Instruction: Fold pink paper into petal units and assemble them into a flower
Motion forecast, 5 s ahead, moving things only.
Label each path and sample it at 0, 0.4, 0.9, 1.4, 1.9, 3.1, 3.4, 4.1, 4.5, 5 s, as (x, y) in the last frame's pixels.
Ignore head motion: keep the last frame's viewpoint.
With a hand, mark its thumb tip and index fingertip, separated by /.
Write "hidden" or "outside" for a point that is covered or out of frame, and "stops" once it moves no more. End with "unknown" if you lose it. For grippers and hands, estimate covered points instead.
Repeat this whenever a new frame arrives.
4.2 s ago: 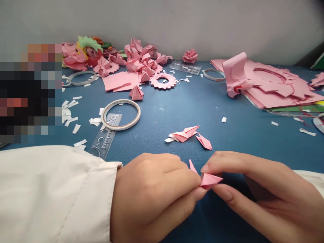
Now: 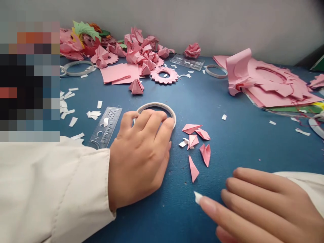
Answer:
pink folded paper petal: (193, 169) (193, 169) (193, 169) (193, 169) (193, 169) (193, 169) (193, 169) (193, 169) (185, 173) (188, 171)
small piece of double-sided tape: (198, 197) (195, 176) (195, 180) (197, 182) (195, 181) (198, 187) (198, 186) (203, 143) (203, 158) (204, 159)
white tape backing strip: hidden hidden hidden hidden hidden (194, 184) (194, 184) hidden hidden (172, 152)
left hand: (163, 135)/(171, 127) (195, 183)/(201, 198) (189, 189)/(199, 203) (192, 192)/(172, 211) (190, 186)/(174, 208) (166, 174)/(166, 214) (173, 173)/(166, 210) (170, 150)/(146, 179) (177, 159)/(181, 170) (175, 158)/(168, 177)
right hand: (178, 215)/(186, 202) (193, 204)/(176, 179) (222, 216)/(197, 180) (223, 211)/(200, 174) (221, 218)/(199, 175) (224, 216)/(197, 188) (223, 214)/(205, 179) (207, 169)/(184, 141) (206, 180)/(177, 165) (205, 177)/(183, 156)

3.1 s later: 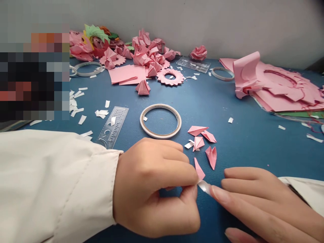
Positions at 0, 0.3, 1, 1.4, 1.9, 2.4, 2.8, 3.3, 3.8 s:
pink folded paper petal: (199, 170) (199, 170) (199, 170) (192, 174) (195, 172) (200, 175) (203, 180) (207, 183) (211, 191)
small piece of double-sided tape: (207, 188) (206, 187) (211, 144) (210, 160) (211, 161) (209, 162) (213, 156) (216, 152) (216, 162)
white tape backing strip: (202, 185) (202, 184) hidden hidden (178, 153) stops
left hand: (173, 173)/(173, 213) (180, 173)/(172, 210) (177, 150)/(154, 178) (183, 159)/(186, 170) (182, 159)/(173, 177) (184, 162)/(184, 178) (192, 177)/(188, 180) (189, 183)/(204, 172) (200, 189)/(203, 176)
right hand: (233, 219)/(208, 187) (232, 216)/(217, 178) (215, 171)/(193, 142) (212, 182)/(185, 165) (211, 179)/(191, 156) (210, 176)/(187, 164) (212, 170)/(187, 156) (201, 197)/(194, 160) (204, 195)/(199, 156)

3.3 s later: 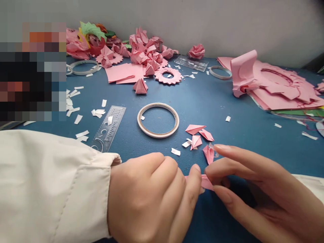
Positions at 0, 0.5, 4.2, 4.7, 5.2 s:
pink folded paper petal: (205, 182) (209, 190) (201, 183) (195, 179) (194, 178)
small piece of double-sided tape: (214, 151) (214, 161) (209, 168) (202, 171) (195, 175)
left hand: (187, 182)/(202, 171) (197, 188)/(201, 175) (192, 168)/(174, 186) (186, 169)/(166, 188) (184, 169)/(164, 189)
right hand: (199, 196)/(192, 159) (202, 194)/(196, 155) (213, 185)/(185, 173) (215, 182)/(195, 177) (214, 193)/(188, 179)

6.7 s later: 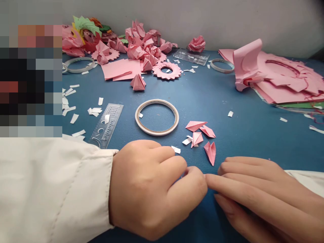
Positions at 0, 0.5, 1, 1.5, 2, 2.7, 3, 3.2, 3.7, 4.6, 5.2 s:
pink folded paper petal: hidden hidden hidden (185, 161) (189, 163) (196, 166) (197, 163) (195, 161) (195, 160) (199, 164) (209, 170)
small piece of double-sided tape: hidden hidden hidden hidden hidden (212, 171) (210, 169) (204, 165) (202, 161) hidden hidden
left hand: (184, 172)/(178, 188) (178, 168)/(178, 188) (174, 165)/(174, 187) (213, 186)/(198, 168) (171, 159)/(164, 182) (189, 167)/(194, 179) (186, 163)/(193, 173) (185, 158)/(189, 170) (181, 153)/(186, 167) (186, 156)/(190, 172) (188, 162)/(207, 180)
right hand: (212, 180)/(190, 180) (215, 179)/(193, 182) (213, 185)/(189, 177) (219, 184)/(189, 173) (216, 186)/(185, 163) (218, 178)/(202, 162) (223, 189)/(194, 168) (213, 186)/(191, 167) (217, 188)/(188, 166) (213, 181)/(199, 168) (198, 181)/(205, 165)

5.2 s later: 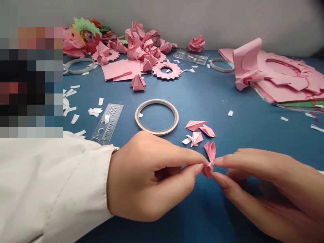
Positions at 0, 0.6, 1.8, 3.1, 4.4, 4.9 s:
pink folded paper petal: (208, 169) (212, 174) (209, 176) (208, 176) (209, 175) (212, 174)
left hand: (187, 161)/(206, 179) (190, 172)/(202, 178) (189, 169)/(201, 172) (191, 163)/(194, 174) (191, 175)/(199, 177) (194, 173)/(201, 177)
right hand: (197, 180)/(204, 164) (214, 166)/(204, 174) (215, 170)/(203, 172) (194, 202)/(203, 177) (207, 176)/(197, 177) (210, 174)/(199, 175)

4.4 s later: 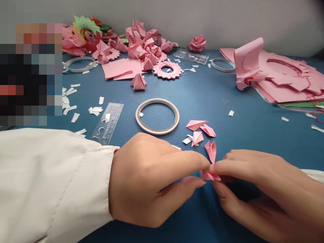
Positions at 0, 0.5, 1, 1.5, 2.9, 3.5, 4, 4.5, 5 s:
white double-sided tape roll: (157, 117) (157, 117) (157, 117) (157, 117) (157, 117) (157, 117) (157, 117) (152, 109) (174, 135)
pink folded paper petal: (210, 175) (212, 173) (214, 175) (212, 176) (208, 174) (197, 170) (194, 170) stops
left hand: (192, 175)/(200, 176) (195, 172)/(201, 176) (201, 176)/(212, 179) (186, 168)/(208, 182) (172, 164)/(208, 182) (170, 157)/(181, 181) (168, 153)/(173, 167) (156, 122)/(157, 125) (181, 155)/(178, 171)
right hand: (208, 175)/(198, 176) (211, 173)/(200, 175) (197, 193)/(203, 174) (206, 171)/(203, 177) (208, 164)/(205, 175) (201, 157)/(208, 178) (197, 186)/(215, 184) (204, 156)/(212, 182) (208, 161)/(188, 128)

